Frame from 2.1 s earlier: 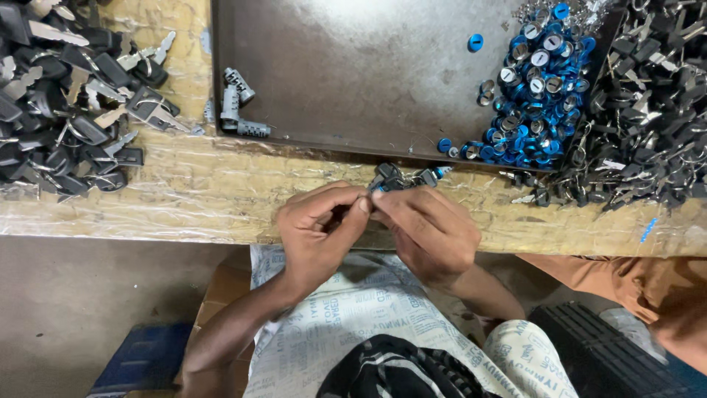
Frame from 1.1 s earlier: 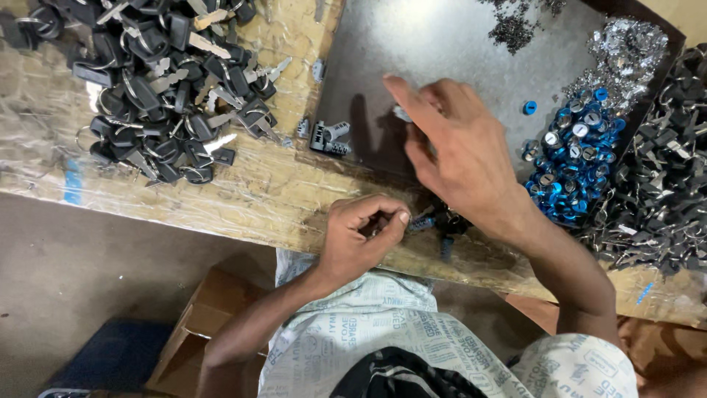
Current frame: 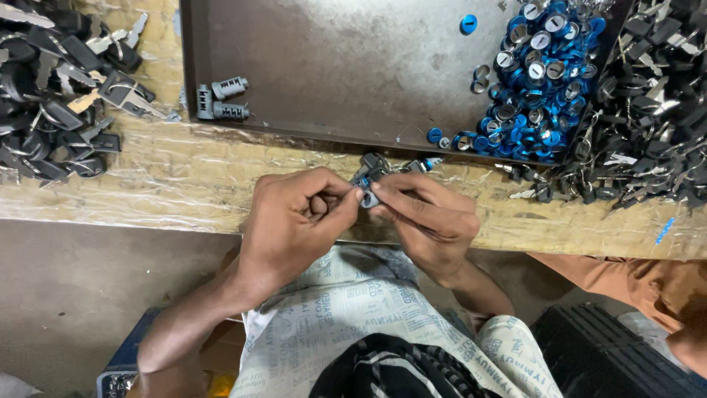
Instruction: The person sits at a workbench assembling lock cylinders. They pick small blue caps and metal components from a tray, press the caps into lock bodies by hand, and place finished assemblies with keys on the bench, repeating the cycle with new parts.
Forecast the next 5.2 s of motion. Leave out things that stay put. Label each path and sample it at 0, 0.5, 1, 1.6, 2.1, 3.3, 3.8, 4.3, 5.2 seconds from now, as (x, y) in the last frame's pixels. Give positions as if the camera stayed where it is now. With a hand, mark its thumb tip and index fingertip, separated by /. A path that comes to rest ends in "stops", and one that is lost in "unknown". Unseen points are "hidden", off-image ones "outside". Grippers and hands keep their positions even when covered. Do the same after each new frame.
bunch of black-headed keys with lock cylinders: (389, 169) (389, 169) (389, 169) (389, 169) (389, 169) (375, 210) (379, 185) (424, 189) (380, 180)
grey slotted lock cylinder: (369, 199) (377, 198) (331, 180) (375, 217) hidden (339, 203) (351, 205) (401, 186) (361, 206)
small blue lock cap: (468, 24) (468, 24) (475, 26) (382, 216) hidden (345, 204) (352, 205) hidden hidden
left hand: (355, 197)/(350, 199) (376, 213)/(366, 193) (324, 180)/(327, 170) (367, 222)/(367, 214) (373, 264)/(384, 250) (348, 208)/(350, 190) (320, 217)/(344, 190) (369, 223)/(412, 208) (351, 201)/(358, 202)
right hand: (376, 206)/(377, 184) (380, 211)/(389, 193) (463, 39)/(485, 28) (394, 218)/(399, 204) (366, 273)/(382, 253) (386, 209)/(392, 196) (381, 216)/(375, 196) (487, 148)/(492, 137) (387, 189)/(378, 179)

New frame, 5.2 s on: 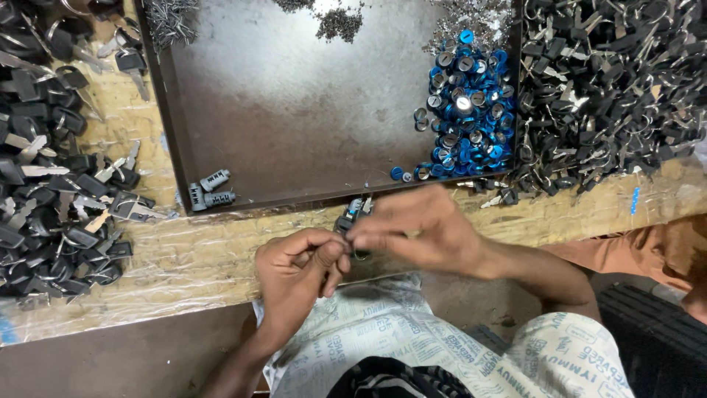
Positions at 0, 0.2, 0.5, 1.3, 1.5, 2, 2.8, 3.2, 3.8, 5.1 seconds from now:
tiny metal lock component: (347, 243) (328, 229) (338, 235) (370, 252) (369, 253) (365, 243) hidden hidden hidden (343, 238)
left hand: (340, 246)/(347, 245) (319, 229)/(325, 223) (313, 224)/(314, 220) (359, 252)/(362, 251) (363, 254)/(363, 255) (355, 244)/(355, 243) (320, 229)/(321, 229) (323, 232)/(322, 236) (319, 228)/(320, 229) (342, 244)/(353, 239)
right hand: (366, 228)/(356, 222) (379, 58)/(371, 43) (370, 2)/outside (381, 253)/(374, 249) (379, 250)/(373, 249) (371, 246)/(370, 240) (247, 42)/(223, 35) (268, 41)/(258, 41) (202, 30)/(201, 19) (359, 253)/(345, 235)

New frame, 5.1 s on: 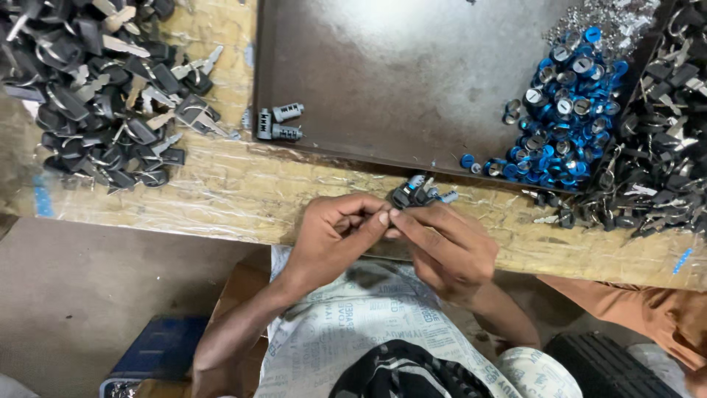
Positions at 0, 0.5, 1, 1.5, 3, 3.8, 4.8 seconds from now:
grey slotted lock cylinder: (288, 112) (288, 112) (391, 158) (410, 226) (350, 203) (353, 201) (403, 275)
small blue lock cap: hidden hidden hidden hidden hidden (457, 115) (404, 276)
tiny metal lock component: (390, 212) (368, 200) (383, 208) (401, 217) hidden hidden hidden
left hand: (386, 218)/(398, 216) (360, 200)/(364, 207) (360, 195)/(372, 206) (395, 217)/(398, 223) (346, 204)/(342, 191) (354, 206)/(351, 195) (402, 280)/(392, 269)
right hand: (403, 231)/(398, 210) (341, 106)/(337, 73) (407, 164)/(396, 145) (419, 225)/(406, 214) (500, 132)/(520, 119) (466, 138)/(473, 105) (409, 282)/(415, 264)

